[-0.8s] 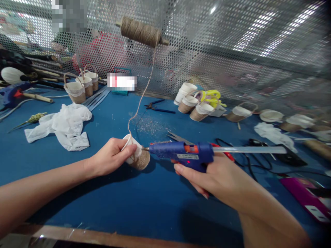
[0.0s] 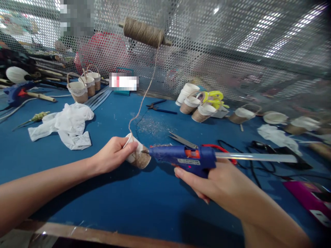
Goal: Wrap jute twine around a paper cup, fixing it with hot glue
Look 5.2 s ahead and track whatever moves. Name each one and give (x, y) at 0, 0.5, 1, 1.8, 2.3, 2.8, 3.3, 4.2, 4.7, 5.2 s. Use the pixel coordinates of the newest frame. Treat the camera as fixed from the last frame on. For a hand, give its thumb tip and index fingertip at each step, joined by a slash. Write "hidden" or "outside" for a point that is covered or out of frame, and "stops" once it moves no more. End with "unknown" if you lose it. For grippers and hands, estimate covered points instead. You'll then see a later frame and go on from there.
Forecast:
twine-wrapped paper cup: (138, 153) (138, 154) (137, 153) (141, 155) (140, 152) (143, 156) (144, 157) (147, 160) (146, 155) (140, 144)
blue hot glue gun: (186, 158) (186, 156) (184, 161) (189, 146) (187, 123) (192, 133) stops
jute twine strand: (142, 103) (142, 103) (142, 103) (142, 103) (142, 103) (145, 94) (155, 102) (146, 98) (143, 98) (148, 95)
left hand: (137, 144)/(136, 157) (137, 143)/(138, 155) (138, 141)/(142, 153) (138, 150)/(133, 164) (139, 144)/(139, 156) (142, 150)/(132, 163) (149, 146)/(148, 155) (146, 157)/(140, 170) (143, 151)/(145, 160) (140, 140)/(142, 144)
right hand: (173, 168)/(193, 186) (173, 165)/(199, 187) (171, 172)/(192, 190) (177, 159)/(184, 166) (184, 124)/(185, 125) (139, 129)/(132, 135) (158, 133)/(154, 133) (149, 141)/(147, 144) (155, 132)/(147, 140) (149, 140)/(145, 140)

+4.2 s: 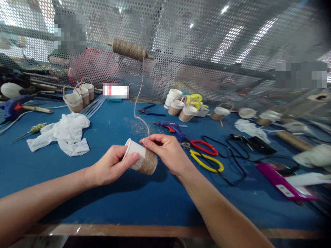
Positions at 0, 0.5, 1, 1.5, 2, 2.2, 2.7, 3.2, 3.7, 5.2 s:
twine-wrapped paper cup: (141, 157) (140, 153) (134, 144) (134, 146) (136, 148) (137, 144) (133, 148) (135, 149) (134, 150) (138, 156)
left hand: (139, 154)/(136, 167) (137, 149)/(139, 158) (134, 140)/(136, 144) (134, 152)/(133, 155) (135, 158)/(137, 158) (137, 155)/(140, 153) (138, 149)/(137, 149) (138, 157)/(139, 152) (137, 157)/(138, 154) (141, 164)/(140, 164)
right hand: (141, 140)/(140, 144) (146, 133)/(141, 141) (142, 140)/(139, 141) (141, 143)/(138, 138) (142, 144)/(140, 139) (143, 144)/(143, 136) (146, 139)/(144, 136) (155, 127)/(152, 121) (171, 123)/(173, 121) (127, 137)/(126, 138)

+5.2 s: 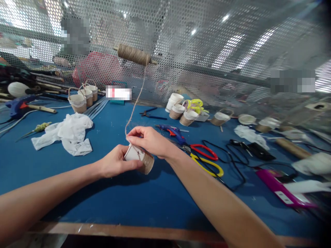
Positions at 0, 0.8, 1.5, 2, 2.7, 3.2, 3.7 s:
twine-wrapped paper cup: (140, 158) (138, 153) stops
blue hot glue gun: (174, 134) (173, 131) (181, 139) (178, 154) (173, 157) stops
left hand: (143, 166)/(141, 166) (140, 164)/(142, 159) (140, 161)/(142, 158) (139, 159)/(141, 156) (139, 162)/(144, 154) stops
right hand: (129, 139)/(128, 140) (172, 133)/(174, 132) (172, 154)/(171, 157) (169, 163)/(177, 174) (176, 163)/(166, 171) (173, 166)/(169, 171) (179, 163)/(168, 170)

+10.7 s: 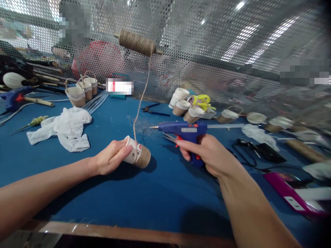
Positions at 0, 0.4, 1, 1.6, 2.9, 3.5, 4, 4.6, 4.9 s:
twine-wrapped paper cup: (137, 153) (138, 150) (139, 155) (141, 158) (141, 160) (140, 157) (134, 142) (136, 140) (135, 142)
blue hot glue gun: (186, 132) (178, 123) (179, 130) stops
jute twine strand: (142, 101) (142, 101) (140, 98) (146, 101) (148, 101) (145, 101) (147, 92) stops
left hand: (133, 145)/(135, 158) (133, 145)/(137, 153) (135, 148)/(134, 158) (136, 151)/(133, 163) (133, 153)/(129, 167) (133, 147)/(133, 161) (130, 141)/(136, 146) (135, 144)/(137, 140) (136, 147)/(137, 143)
right hand: (175, 139)/(180, 145) (175, 124)/(176, 124) (138, 134)/(139, 136) (146, 136)/(147, 139) (143, 139)/(145, 145) (144, 134)/(142, 142) (141, 149)/(139, 135) (142, 153)/(143, 133) (143, 155)/(142, 137)

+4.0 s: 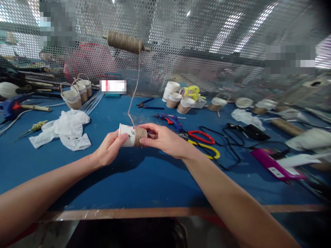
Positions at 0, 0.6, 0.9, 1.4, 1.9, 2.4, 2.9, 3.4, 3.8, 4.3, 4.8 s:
twine-wrapped paper cup: (132, 136) (134, 133) (134, 136) (138, 133) (138, 132) (135, 137) (136, 139) (139, 140) (136, 141) stops
blue hot glue gun: (172, 121) (172, 121) (172, 121) (172, 121) (172, 121) (172, 121) (171, 118) (180, 121) (177, 134) (174, 138) (173, 140)
left hand: (129, 134)/(135, 139) (133, 137)/(135, 133) (134, 140)/(135, 136) (121, 125)/(121, 129) (124, 124)/(125, 126) (133, 136)/(133, 135) (136, 143)/(135, 141) (136, 146)/(141, 141) stops
right hand: (139, 140)/(136, 129) (141, 145)/(139, 126) (142, 147)/(139, 129) (144, 142)/(145, 127) (144, 141)/(145, 127) (140, 143)/(141, 128) (169, 119)/(170, 116) (169, 132)/(166, 132) (168, 142)/(178, 151) (166, 143)/(166, 148) (174, 147)/(165, 155)

